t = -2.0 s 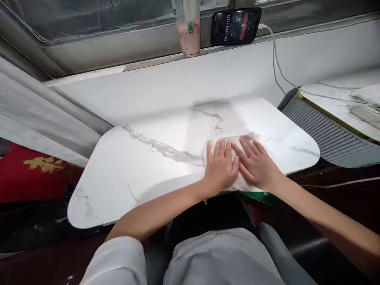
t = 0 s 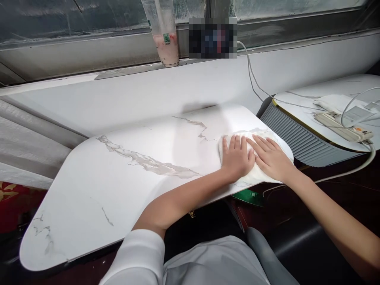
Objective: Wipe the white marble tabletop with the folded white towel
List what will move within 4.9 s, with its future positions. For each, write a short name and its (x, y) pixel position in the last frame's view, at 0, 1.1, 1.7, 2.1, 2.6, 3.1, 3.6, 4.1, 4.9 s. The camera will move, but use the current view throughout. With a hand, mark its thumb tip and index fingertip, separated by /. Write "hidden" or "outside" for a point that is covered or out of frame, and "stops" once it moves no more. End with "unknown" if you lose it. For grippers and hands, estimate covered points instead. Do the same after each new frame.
folded white towel: (250, 158) (234, 112) (240, 133) (235, 166) (213, 141) (200, 121) (202, 133) (202, 183) (173, 128)
left hand: (252, 150)/(244, 137) (232, 106)/(231, 102) (238, 128)/(235, 120) (233, 159)/(227, 145) (213, 133)/(210, 125) (197, 113)/(197, 108) (197, 127)/(197, 120) (197, 179)/(195, 161) (166, 123)/(167, 117)
right hand: (253, 154)/(246, 139) (233, 107)/(230, 102) (240, 132)/(236, 121) (234, 163)/(230, 147) (215, 136)/(213, 126) (200, 115)/(197, 108) (200, 129)/(199, 119) (198, 183)/(194, 160) (168, 124)/(168, 116)

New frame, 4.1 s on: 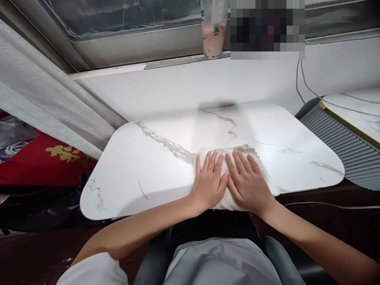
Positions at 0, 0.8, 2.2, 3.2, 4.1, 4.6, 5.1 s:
folded white towel: (230, 178) (202, 121) (181, 176) (161, 126) (139, 188) (129, 162) (138, 131)
left hand: (226, 173)/(224, 155) (196, 115)/(197, 109) (175, 169)/(174, 155) (154, 121)/(156, 116) (127, 185)/(131, 169) (118, 158)/(123, 148) (128, 127)/(134, 120)
right hand: (227, 177)/(225, 153) (198, 117)/(198, 108) (177, 172)/(174, 154) (156, 123)/(157, 114) (128, 190)/(129, 169) (119, 162)/(121, 146) (130, 128)/(133, 120)

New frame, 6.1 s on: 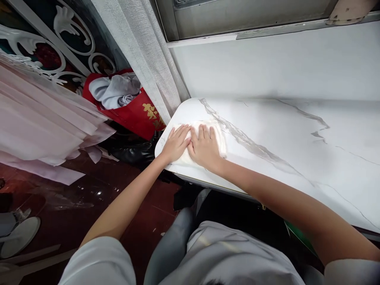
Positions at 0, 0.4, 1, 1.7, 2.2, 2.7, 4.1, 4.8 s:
folded white towel: (195, 144) (206, 147) (227, 109) (236, 132) (265, 171) (265, 131) (309, 179) (334, 166)
left hand: (188, 138)/(190, 128) (200, 140)/(202, 130) (223, 102)/(223, 98) (230, 125)/(230, 116) (261, 164)/(259, 148) (263, 122)/(262, 113) (310, 169)/(301, 149) (352, 158)/(334, 141)
right hand: (190, 142)/(192, 127) (202, 145)/(204, 130) (225, 104)/(224, 97) (233, 128)/(232, 116) (260, 170)/(257, 149) (265, 126)/(265, 113) (309, 175)/(305, 151) (338, 164)/(334, 143)

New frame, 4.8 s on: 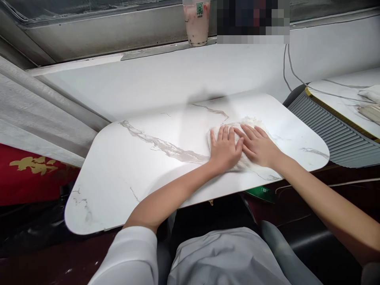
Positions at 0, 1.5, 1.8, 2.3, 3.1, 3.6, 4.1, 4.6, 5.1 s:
folded white towel: (239, 146) (274, 156) (288, 165) (268, 112) (267, 112) (271, 151) (252, 139) (227, 112) (228, 125)
left hand: (242, 138)/(232, 128) (282, 153)/(264, 136) (299, 164)/(278, 143) (273, 105)/(266, 99) (271, 107)/(265, 100) (277, 145)/(267, 132) (253, 128)/(249, 122) (225, 103)/(226, 98) (226, 117)/(224, 111)
right hand: (239, 144)/(233, 130) (276, 156)/(270, 134) (291, 166)/(286, 143) (269, 108)/(264, 100) (270, 107)/(265, 99) (275, 148)/(269, 132) (255, 135)/(251, 123) (228, 105)/(225, 98) (228, 121)/(225, 110)

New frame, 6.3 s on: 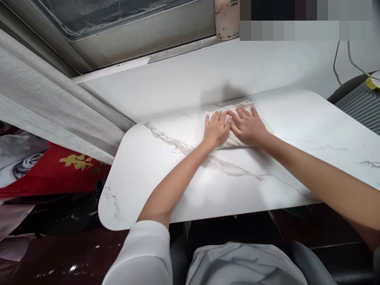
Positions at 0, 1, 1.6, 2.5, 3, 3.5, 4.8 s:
folded white towel: (234, 126) (229, 169) (218, 176) (185, 120) (185, 156) (174, 191) (144, 141)
left hand: (229, 118)/(228, 112) (221, 163)/(217, 148) (213, 171)/(208, 154) (176, 114)/(179, 110) (176, 149)/(178, 139) (161, 188)/(163, 170) (133, 139)/(139, 131)
right hand: (230, 122)/(227, 111) (222, 166)/(220, 148) (214, 172)/(209, 153) (180, 117)/(180, 108) (180, 153)/(178, 137) (164, 192)/(162, 169) (136, 143)/(138, 130)

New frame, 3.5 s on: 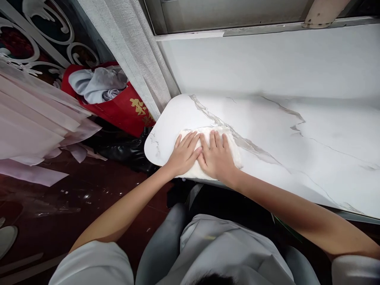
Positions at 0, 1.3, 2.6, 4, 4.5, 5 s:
folded white towel: (207, 154) (187, 109) (190, 129) (210, 128) (224, 153) (241, 113)
left hand: (199, 147)/(201, 136) (180, 103)/(185, 100) (184, 122)/(187, 115) (205, 118)/(208, 113) (219, 145)/(220, 134) (240, 104)/(240, 100)
right hand: (199, 151)/(201, 134) (181, 108)/(185, 98) (185, 128)/(189, 114) (207, 124)/(210, 112) (218, 151)/(219, 134) (240, 108)/(240, 99)

